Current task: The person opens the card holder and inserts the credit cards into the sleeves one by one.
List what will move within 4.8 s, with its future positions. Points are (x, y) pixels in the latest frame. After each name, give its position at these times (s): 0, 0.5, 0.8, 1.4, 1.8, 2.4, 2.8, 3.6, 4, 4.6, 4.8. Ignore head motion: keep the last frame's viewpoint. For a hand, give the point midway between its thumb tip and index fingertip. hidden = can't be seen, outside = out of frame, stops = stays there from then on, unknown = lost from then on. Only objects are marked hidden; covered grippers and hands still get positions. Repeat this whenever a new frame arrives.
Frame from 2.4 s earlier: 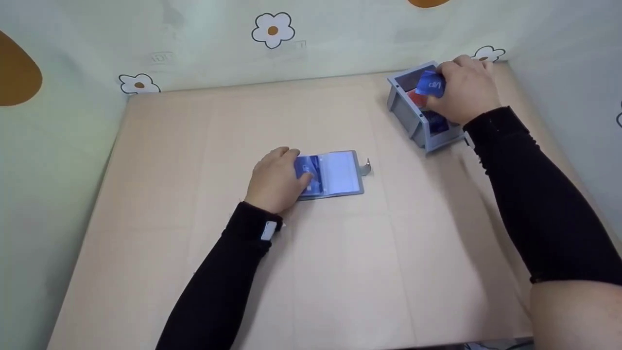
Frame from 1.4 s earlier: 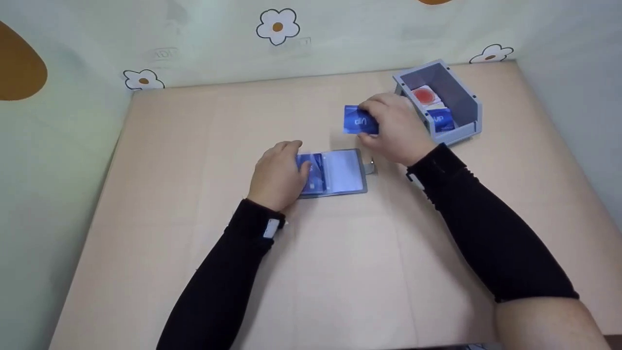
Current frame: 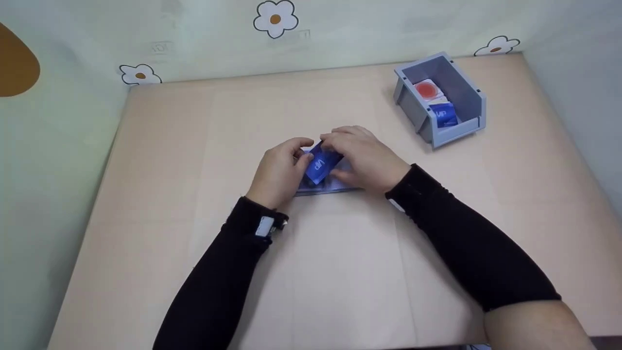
grey card holder with clear sleeves: (327, 186) (329, 172) (330, 171) (331, 173) (331, 172) (333, 173) (334, 175) (328, 172) stops
blue VIP card: (322, 162) (313, 163) (315, 164) (317, 164) (319, 164) (321, 164) (324, 164) (330, 166) (333, 166) (336, 168) (338, 168)
left hand: (308, 151) (304, 155) (306, 157) (310, 159) (311, 161) (312, 163) (318, 170) (322, 174) (324, 175) stops
right hand: (325, 166) (340, 170) (342, 174) (343, 175) (343, 175) (343, 177) (343, 177) (346, 172) stops

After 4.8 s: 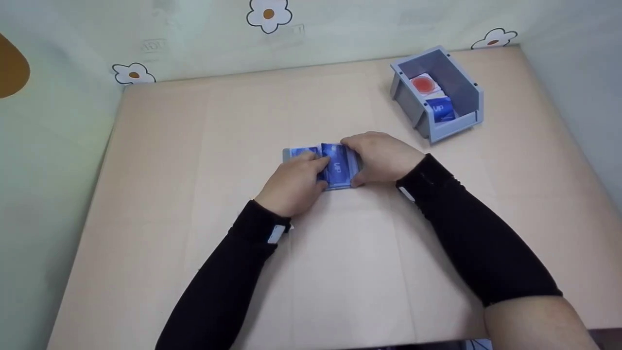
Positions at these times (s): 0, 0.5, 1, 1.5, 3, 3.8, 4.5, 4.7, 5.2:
left hand: (325, 172) (326, 174) (326, 173) (304, 164) (300, 166) stops
right hand: (343, 168) (341, 167) (339, 166) (338, 168) (339, 168) (332, 152) (335, 152) (333, 153) (326, 149)

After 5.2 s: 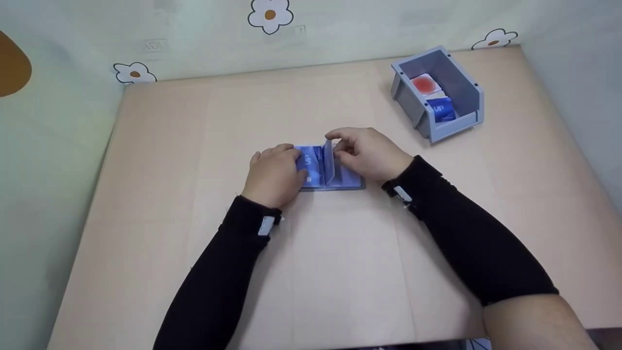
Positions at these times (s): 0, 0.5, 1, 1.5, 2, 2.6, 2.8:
left hand: (299, 165) (295, 160) (292, 161) (295, 162) (292, 158) (292, 155) (297, 158)
right hand: (327, 149) (324, 149) (321, 160) (320, 164) (320, 165) (331, 154) (370, 118)

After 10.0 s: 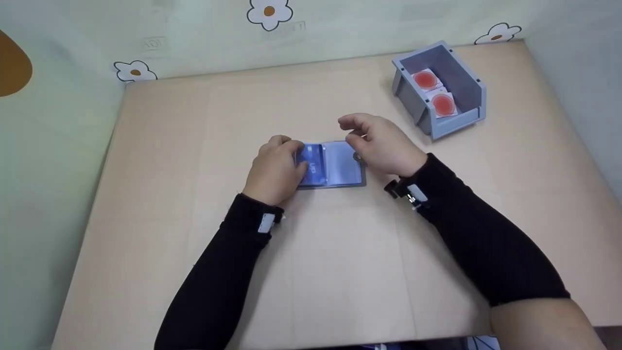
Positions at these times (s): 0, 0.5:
right hand: (339, 134) (381, 108)

